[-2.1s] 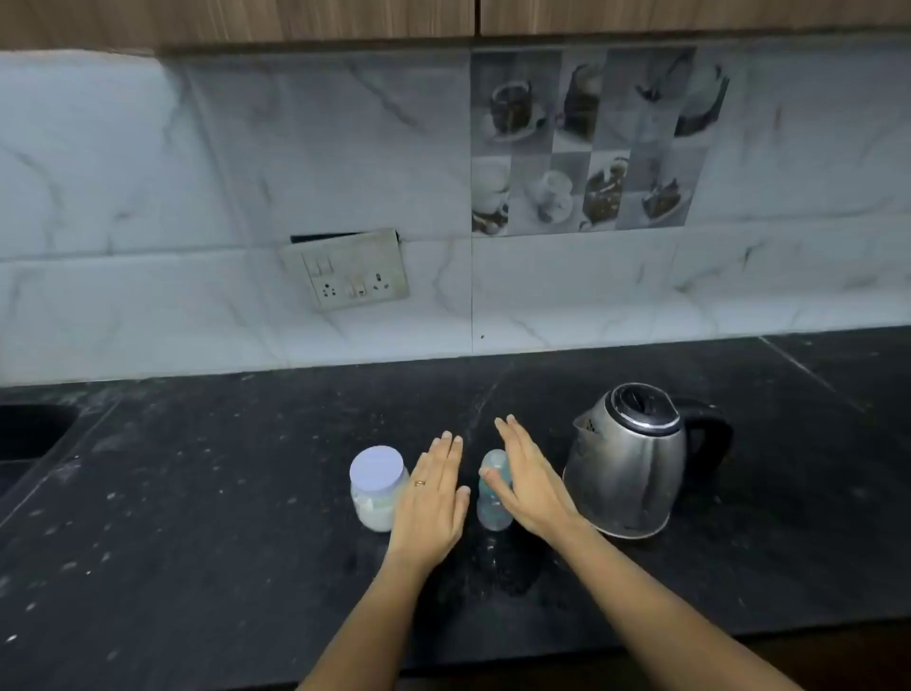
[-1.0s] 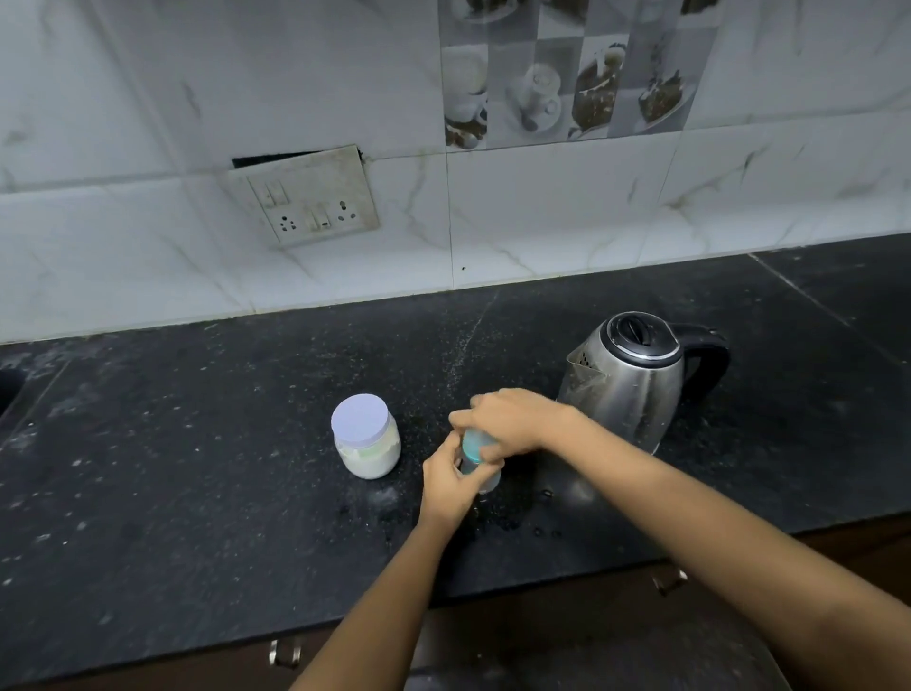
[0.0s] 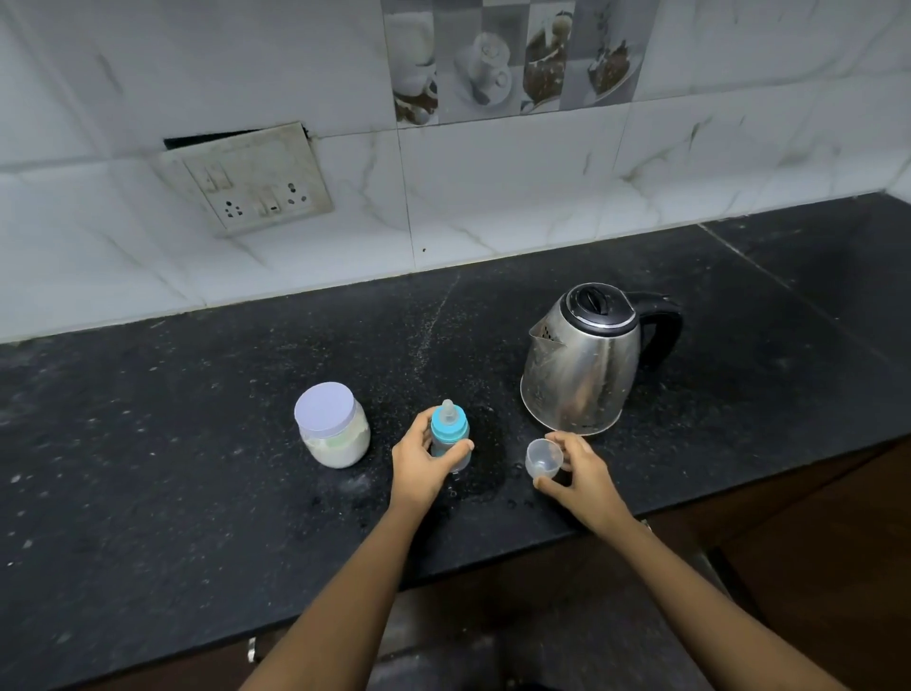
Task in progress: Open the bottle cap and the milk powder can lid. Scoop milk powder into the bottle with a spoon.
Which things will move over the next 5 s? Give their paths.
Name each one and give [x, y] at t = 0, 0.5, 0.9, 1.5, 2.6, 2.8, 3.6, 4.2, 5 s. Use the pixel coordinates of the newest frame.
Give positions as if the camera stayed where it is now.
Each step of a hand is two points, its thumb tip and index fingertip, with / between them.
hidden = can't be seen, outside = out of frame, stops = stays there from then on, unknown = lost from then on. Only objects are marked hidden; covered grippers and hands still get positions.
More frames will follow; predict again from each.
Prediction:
teal bottle ring with nipple: [448, 420] [442, 416] [443, 416] [478, 365] [544, 453] stops
milk powder jar: [336, 435] [336, 435] [336, 435] [336, 435] [336, 435] [336, 435] [321, 484] [334, 478] [326, 472]
lavender jar lid: [325, 407] [325, 407] [325, 407] [325, 407] [325, 407] [325, 407] [303, 459] [291, 458] [340, 406]
left hand: [470, 446]/[449, 412] [460, 460]/[449, 417] [467, 456]/[447, 413] [466, 458]/[450, 418] [381, 467]/[328, 442] [354, 472]/[286, 444] [357, 497]/[306, 440] [347, 493]/[315, 440] [338, 479]/[304, 435]
right hand: [534, 483]/[544, 439] [426, 453]/[447, 410] [471, 429]/[455, 385] [474, 400]/[474, 356] [441, 405]/[429, 359] [335, 431]/[327, 364] [282, 492]/[322, 426] [291, 478]/[271, 433] [353, 431]/[362, 385]

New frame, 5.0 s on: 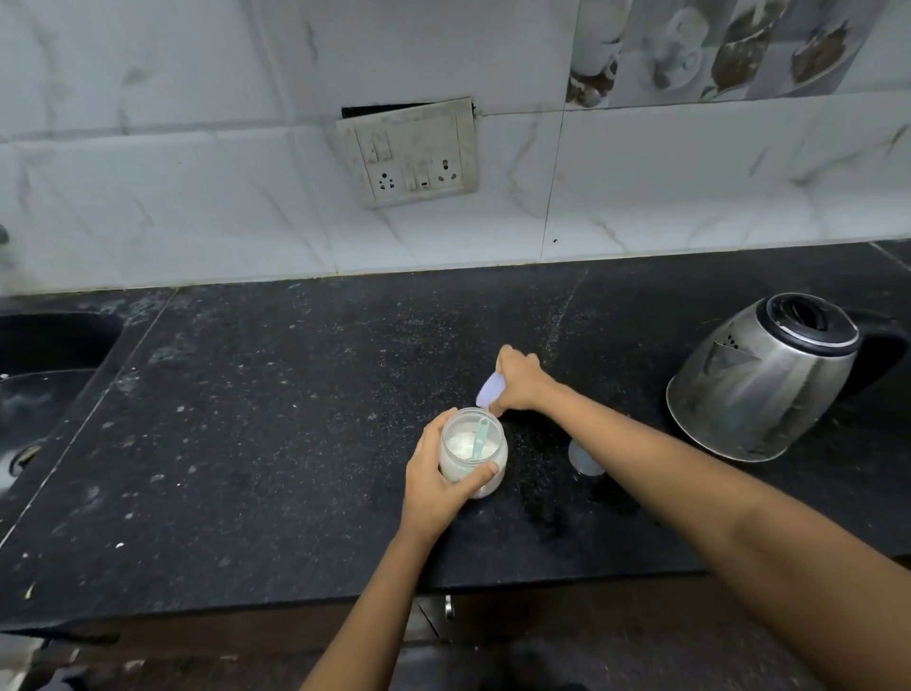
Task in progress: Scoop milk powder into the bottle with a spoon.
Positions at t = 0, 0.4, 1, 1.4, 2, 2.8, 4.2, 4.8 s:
clear baby bottle: [585, 459] [585, 459] [585, 459] [585, 459] [585, 459] [585, 459] [604, 443] [605, 448]
small pale green scoop: [480, 440] [480, 440] [460, 431] [467, 433] [478, 438] [481, 438] [621, 420] [606, 424]
left hand: [496, 463]/[460, 412] [493, 465]/[463, 417] [495, 464]/[460, 414] [494, 466]/[459, 415] [495, 466]/[460, 415] [497, 469]/[467, 419] [622, 458]/[607, 417] [624, 458]/[600, 419]
right hand: [491, 416]/[501, 370] [479, 370]/[485, 364] [480, 398]/[470, 400] [473, 437]/[479, 443] [466, 424]/[463, 431] [507, 419]/[510, 423] [654, 401]/[650, 408] [630, 422]/[626, 426]

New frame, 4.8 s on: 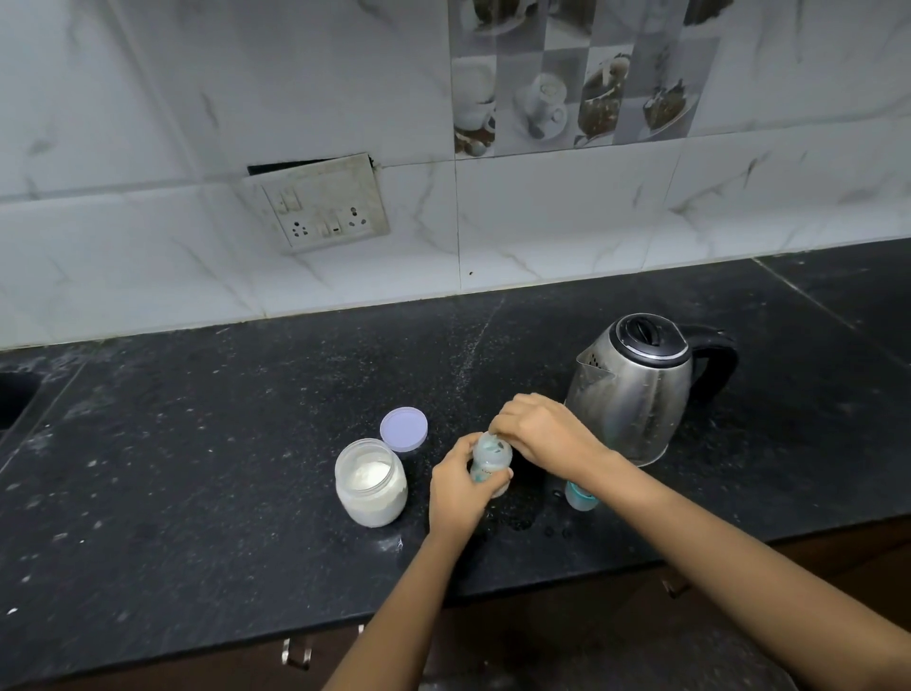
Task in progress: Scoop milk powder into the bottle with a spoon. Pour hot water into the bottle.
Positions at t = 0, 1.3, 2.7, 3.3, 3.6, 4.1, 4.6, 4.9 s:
clear baby bottle: [491, 466] [492, 453] [498, 445] [497, 433] [501, 432] stops
small pale green scoop: [492, 443] [380, 465] stops
steel electric kettle: [636, 388] [636, 388] [617, 388] [605, 385] [607, 385] [610, 385] [627, 375] [631, 368]
left hand: [508, 474]/[488, 439] [470, 503]/[442, 471] [514, 456]/[499, 423] [516, 444]/[495, 412] [519, 446]/[500, 412] [523, 451]/[504, 415] stops
right hand: [506, 440]/[504, 444] [393, 430]/[383, 432] [674, 324]/[689, 349] [593, 315]/[622, 320] [577, 327]/[613, 324] [573, 336]/[611, 327] [586, 327]/[626, 314] [590, 323]/[637, 305]

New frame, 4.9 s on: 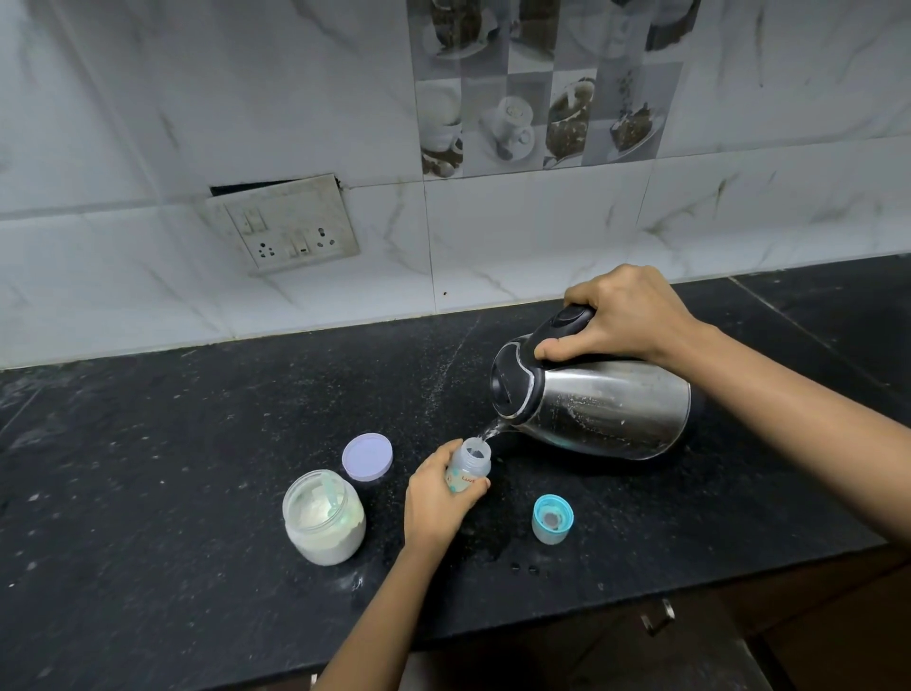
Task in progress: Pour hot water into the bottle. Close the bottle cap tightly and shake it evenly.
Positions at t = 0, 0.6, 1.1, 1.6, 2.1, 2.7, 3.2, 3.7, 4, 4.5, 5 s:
clear baby bottle: [468, 466] [463, 465] [461, 465] [459, 465] [460, 468] [459, 473] [459, 475] stops
teal bottle ring with nipple: [552, 514] [552, 514] [552, 514] [552, 514] [552, 514] [552, 514] [552, 514] [552, 514] [552, 514] [549, 515] [558, 478]
steel electric kettle: [591, 395] [589, 379] [585, 372] [579, 373] [570, 390] [559, 407] [584, 413] [611, 412] [608, 402] stops
left hand: [487, 484]/[467, 445] [481, 480]/[462, 441] [480, 480]/[460, 442] [477, 478]/[459, 444] [477, 480]/[461, 445] [475, 484]/[457, 450] [476, 486]/[456, 452] [478, 489]/[457, 458] [474, 499]/[430, 465] [546, 560]/[527, 505] [558, 548]/[537, 500]
right hand: [540, 349]/[592, 329] [538, 334]/[589, 310] [535, 325]/[591, 303] [532, 325]/[589, 304] [526, 343]/[579, 323] [533, 351]/[572, 347] [604, 320]/[610, 342] [658, 322]/[667, 352] [679, 342]/[686, 343] [528, 537]/[541, 493] [536, 503]/[558, 454]

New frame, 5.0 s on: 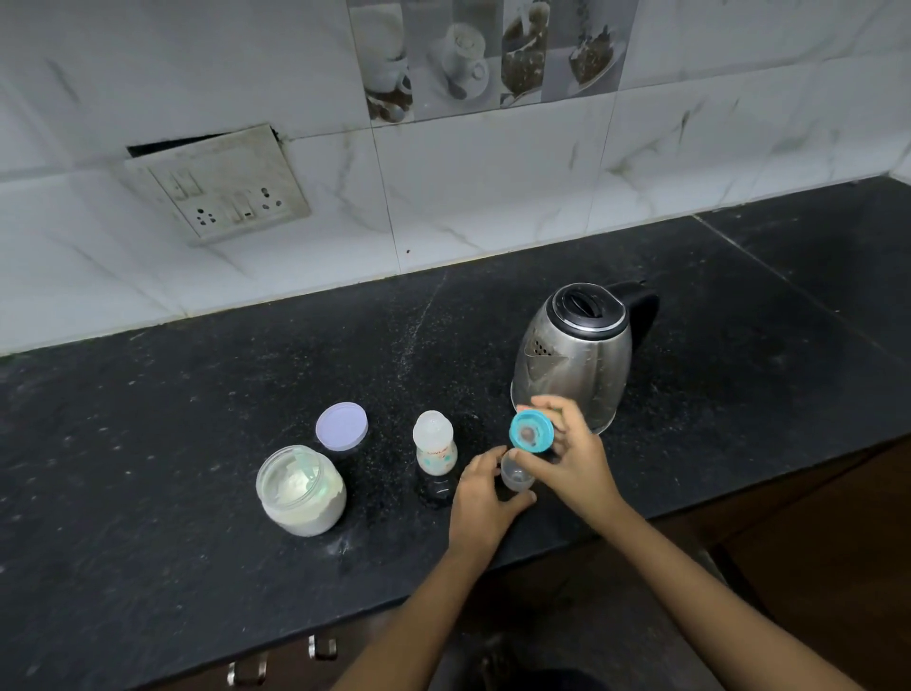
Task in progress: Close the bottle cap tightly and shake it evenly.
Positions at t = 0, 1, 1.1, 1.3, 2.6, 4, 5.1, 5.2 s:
teal bottle ring with nipple: [531, 432] [434, 428] stops
left hand: [536, 496]/[513, 453] [451, 461]/[432, 434] [451, 460]/[432, 433] [450, 462]/[434, 433] [453, 462]/[435, 432] [449, 462]/[430, 426] [435, 448]/[433, 440] [426, 445]/[432, 446]
right hand: [511, 457]/[531, 409] [450, 424]/[421, 437] [452, 429]/[420, 437] [421, 442]/[431, 411] [418, 443]/[438, 412] [438, 450]/[413, 407] [412, 432]/[431, 408] [407, 431]/[432, 407]

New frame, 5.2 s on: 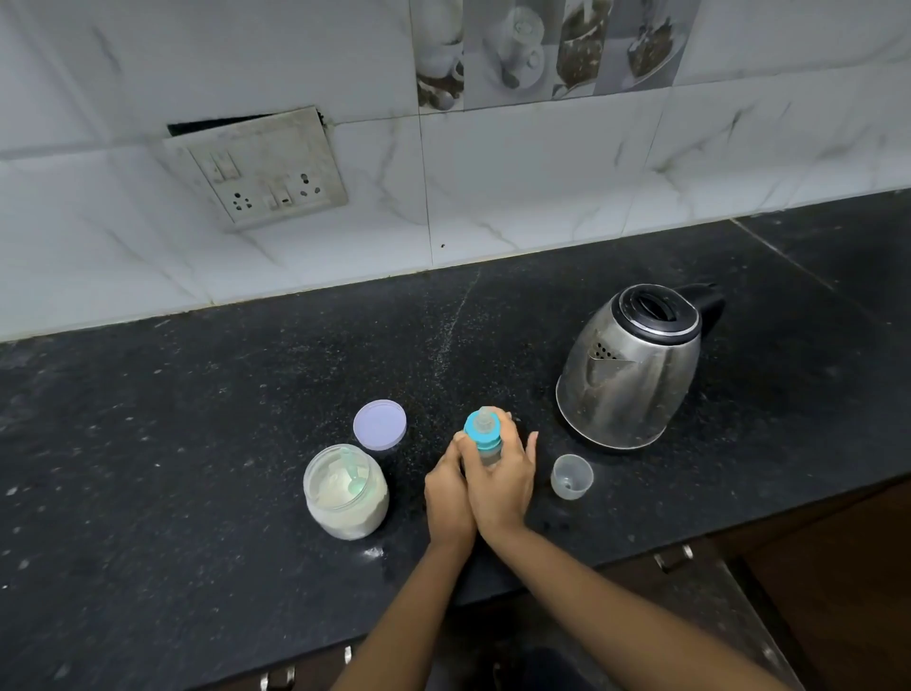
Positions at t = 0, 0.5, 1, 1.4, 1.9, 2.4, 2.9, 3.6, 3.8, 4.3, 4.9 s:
clear baby bottle: [485, 456] [481, 460] [482, 460] [481, 459] [479, 460] [508, 435] [509, 399] [536, 399] [536, 393] [518, 404] [522, 403]
clear plastic bottle cap: [571, 477] [571, 477] [494, 410] [482, 424] [484, 417] [519, 372] [491, 345] [517, 331] [509, 328] [498, 357] [500, 358]
teal bottle ring with nipple: [483, 427] [483, 432] [483, 432] [483, 432] [482, 429] [516, 391] [495, 357] [522, 347] [516, 341] [504, 366] [506, 367]
left hand: [475, 448]/[480, 450] [510, 479]/[475, 429] [495, 469]/[480, 432] [494, 472]/[479, 433] [495, 476]/[475, 440] [433, 468]/[428, 436] [432, 467]/[430, 439] [436, 468]/[435, 444] [438, 468]/[435, 445] [442, 466]/[434, 443] [448, 469]/[431, 435]
right hand: [463, 434]/[483, 408] [550, 501]/[583, 462] [502, 418]/[466, 390] [498, 437]/[458, 416] [449, 439]/[480, 414] [495, 385]/[493, 392] [511, 346]/[474, 363] [532, 349]/[492, 359] [533, 342]/[483, 347] [519, 356]/[473, 369] [529, 365]/[476, 371]

